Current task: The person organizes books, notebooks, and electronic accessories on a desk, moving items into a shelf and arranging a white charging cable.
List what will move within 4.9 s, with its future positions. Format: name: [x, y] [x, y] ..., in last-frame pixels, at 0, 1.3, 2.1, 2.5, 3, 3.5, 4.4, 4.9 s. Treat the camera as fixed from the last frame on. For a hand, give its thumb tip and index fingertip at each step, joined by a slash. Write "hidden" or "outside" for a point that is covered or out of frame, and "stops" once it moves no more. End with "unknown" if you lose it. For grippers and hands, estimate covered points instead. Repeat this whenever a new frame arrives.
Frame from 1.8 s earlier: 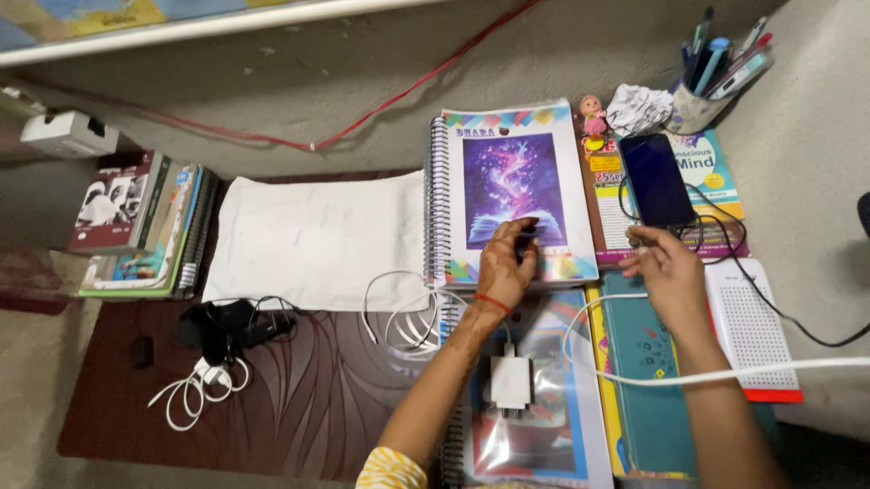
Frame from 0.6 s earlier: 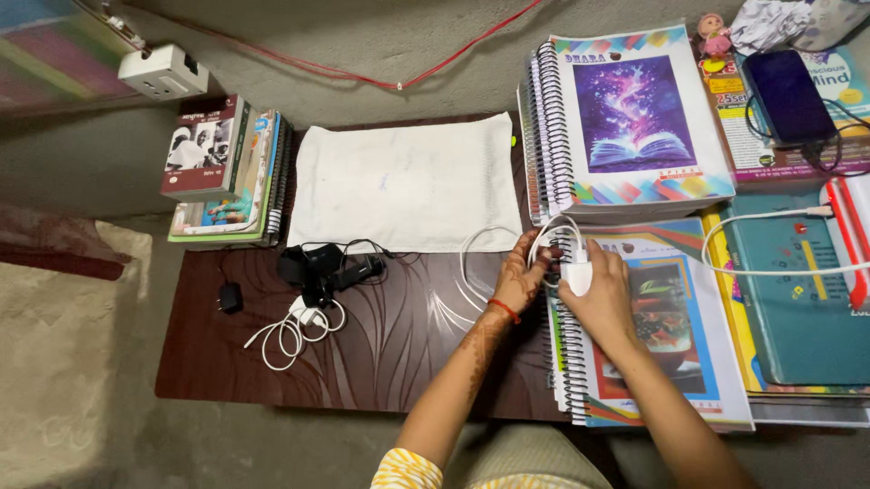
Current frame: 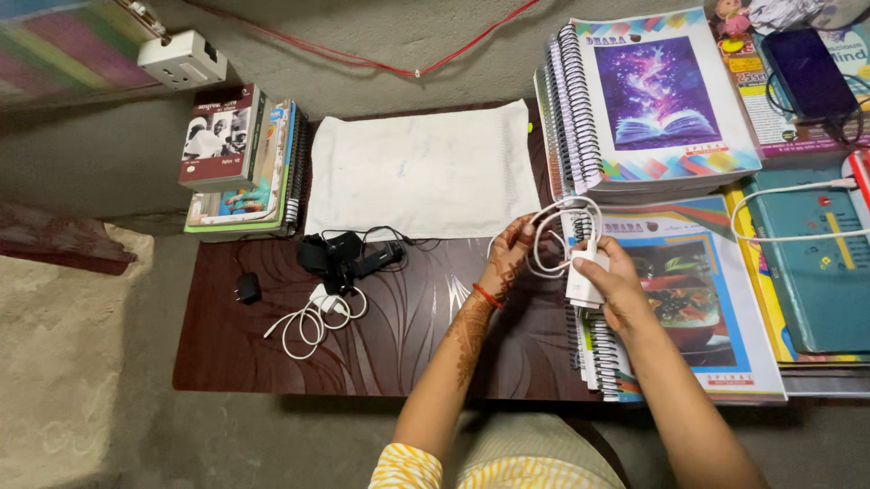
large white charger with cable: [585, 277] [579, 297] [808, 388] outside outside outside outside outside
left hand: [531, 230]/[540, 220] [513, 252]/[534, 236] [700, 306]/[736, 294] outside outside outside outside outside
right hand: [575, 264]/[580, 244] [572, 277]/[583, 260] [793, 361]/[808, 341] outside outside outside outside outside

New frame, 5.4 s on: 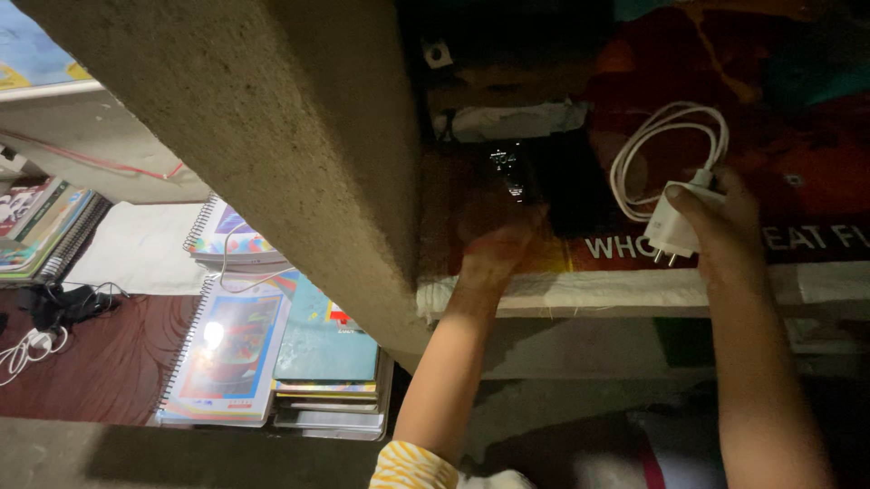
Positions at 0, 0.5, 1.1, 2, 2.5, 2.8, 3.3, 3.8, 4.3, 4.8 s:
large white charger with cable: [681, 219] [689, 219] [690, 219] [627, 203] [501, 194] [490, 197] [480, 195] [480, 201] [492, 195] [473, 184]
black smartphone: [517, 177] [566, 170] [563, 170] [543, 177] [556, 172] stops
left hand: [536, 230]/[548, 201] [590, 216]/[593, 192] [623, 216]/[588, 209] [551, 243]/[535, 244] [482, 240]/[473, 250] [476, 242]/[469, 237] [479, 242]/[477, 238] [488, 247]/[489, 241] [480, 227]/[480, 210] [467, 223]/[460, 193]
right hand: [670, 191]/[689, 169] [686, 188]/[703, 166] [687, 189]/[710, 165] [603, 181]/[638, 152] [479, 172]/[495, 157] [469, 176]/[480, 162] [462, 198]/[466, 147] [463, 199]/[476, 185] [515, 240]/[514, 212] [509, 225]/[498, 191]

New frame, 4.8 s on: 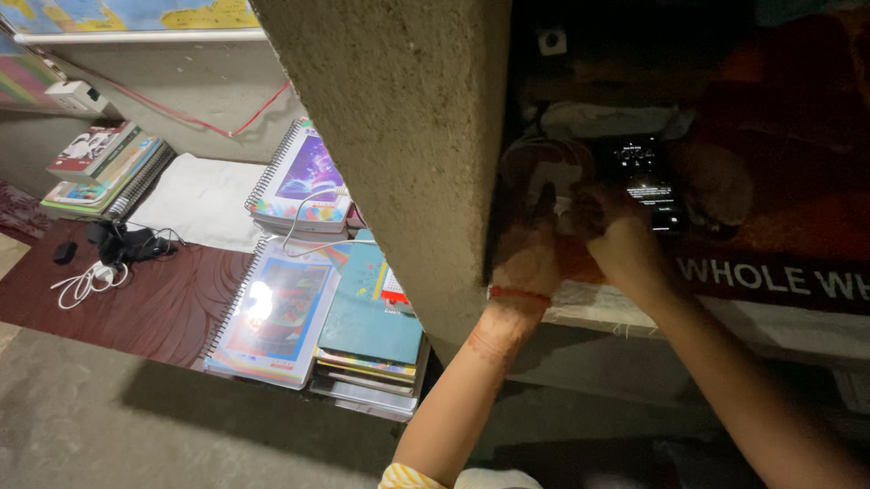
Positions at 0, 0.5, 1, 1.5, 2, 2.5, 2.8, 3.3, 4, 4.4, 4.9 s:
large white charger with cable: [557, 183] [550, 173] [540, 177] [540, 177] hidden hidden hidden hidden hidden hidden hidden
small white charger with coiled cable: [98, 274] [98, 274] [98, 274] [98, 274] [98, 274] [98, 274] [98, 274] [98, 274] [98, 274] [98, 274] [125, 274]
left hand: [550, 222]/[545, 191] [549, 218]/[544, 178] [556, 245]/[546, 222] [507, 314]/[507, 281] [298, 344]/[295, 320] [156, 339]/[152, 326] [117, 300]/[113, 288] [82, 268]/[79, 258] [56, 287]/[57, 283] [95, 300]/[88, 293] [109, 289]/[86, 284]
right hand: [588, 231]/[582, 194] [589, 242]/[568, 197] [582, 242]/[578, 214] [534, 279]/[523, 260] [354, 329]/[337, 315] [216, 332]/[188, 322] [173, 290]/[145, 281] [122, 251]/[97, 245] [95, 270]/[90, 269] [153, 280]/[155, 262] [148, 282]/[161, 275]

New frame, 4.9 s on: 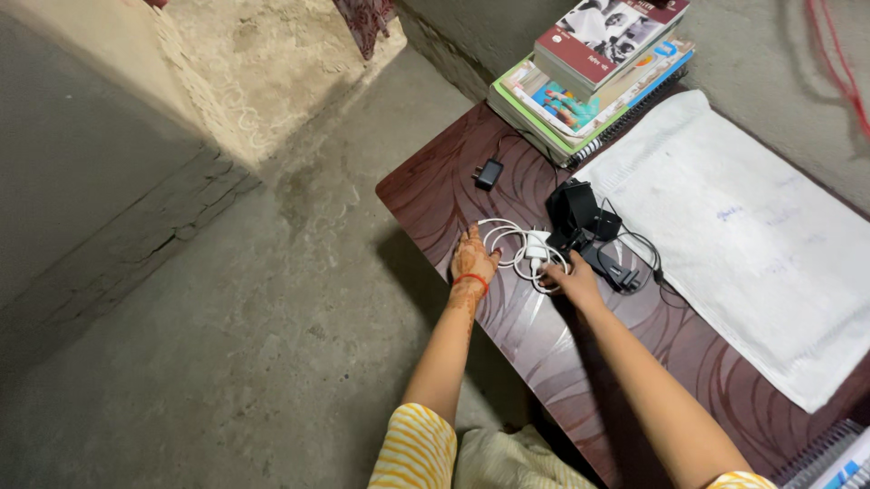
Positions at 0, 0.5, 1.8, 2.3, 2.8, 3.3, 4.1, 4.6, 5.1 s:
small white charger with coiled cable: [536, 249] [531, 246] [604, 345] [691, 444] outside outside outside hidden hidden
left hand: [500, 249]/[471, 220] [501, 250]/[493, 232] [599, 344]/[598, 313] [679, 442]/[679, 388] outside outside outside unknown
right hand: [548, 267]/[555, 257] [544, 262]/[541, 251] [627, 365]/[631, 336] [705, 464]/[702, 422] outside outside outside unknown

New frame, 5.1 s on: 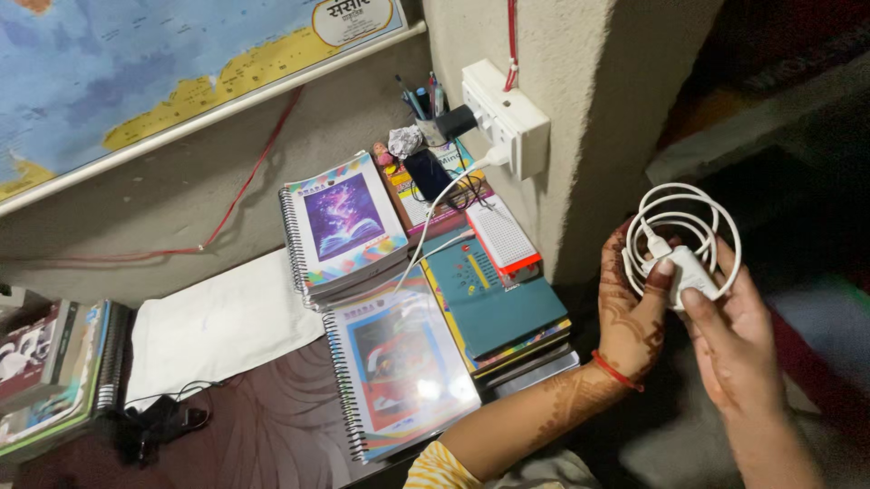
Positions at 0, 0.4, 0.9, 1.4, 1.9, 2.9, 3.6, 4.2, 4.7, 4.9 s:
small white charger with coiled cable: [684, 273] [766, 199] [758, 107] [632, 68] [597, 64] [625, 64] [625, 71] [624, 76] [632, 80] [636, 82]
left hand: [670, 261]/[644, 220] [732, 194]/[699, 163] [704, 167]/[657, 164] [710, 140]/[655, 122] [698, 121]/[678, 109] [687, 111]/[650, 70] [678, 126]/[654, 81] [689, 132]/[658, 108] [701, 117]/[674, 82] [698, 122]/[677, 85]
right hand: [685, 291]/[700, 238] [768, 213]/[769, 166] [773, 112]/[759, 90] [655, 75]/[656, 65] [600, 41]/[595, 35] [593, 44]/[577, 44] [593, 36]/[576, 33] [615, 69]/[604, 61] [622, 70]/[604, 61] [630, 70]/[615, 65]

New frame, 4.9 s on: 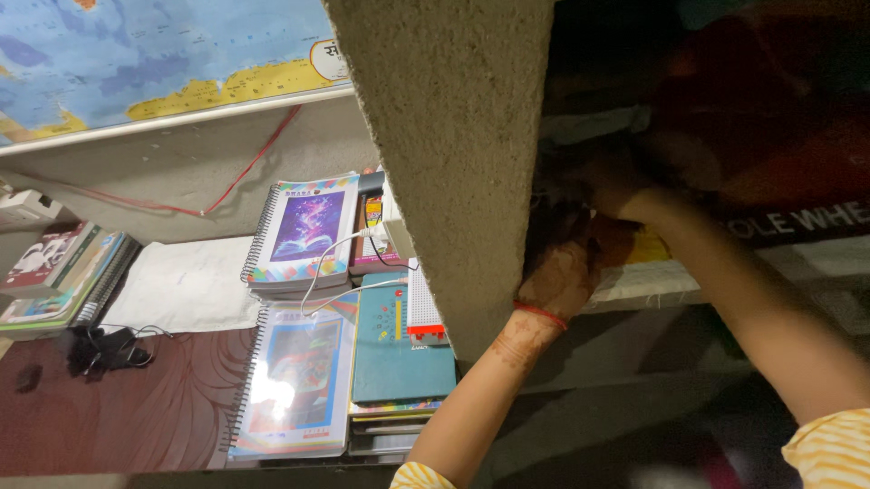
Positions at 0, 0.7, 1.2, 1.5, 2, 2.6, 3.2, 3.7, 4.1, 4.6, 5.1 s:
small black adapter with thin cord: [29, 378] [29, 378] [29, 378] [29, 378] [29, 378] [29, 378] [29, 378] [29, 378] [29, 378] [54, 380] outside
left hand: [598, 261]/[587, 216] [603, 282]/[602, 241] [535, 360]/[538, 317] [418, 372]/[416, 342] [230, 403]/[219, 388] [104, 393]/[98, 375] [79, 376]/[75, 366] [36, 388]/[32, 382] [56, 379]/[40, 373] [73, 379]/[57, 366] outside
right hand: [572, 179]/[567, 167] [616, 225]/[607, 213] [573, 301]/[554, 286] [456, 343]/[435, 332] [280, 387]/[256, 379] [144, 375]/[121, 370] [104, 354]/[89, 353] [62, 364]/[54, 365] [41, 370]/[36, 366] [54, 355]/[50, 339] [41, 335]/[44, 309]

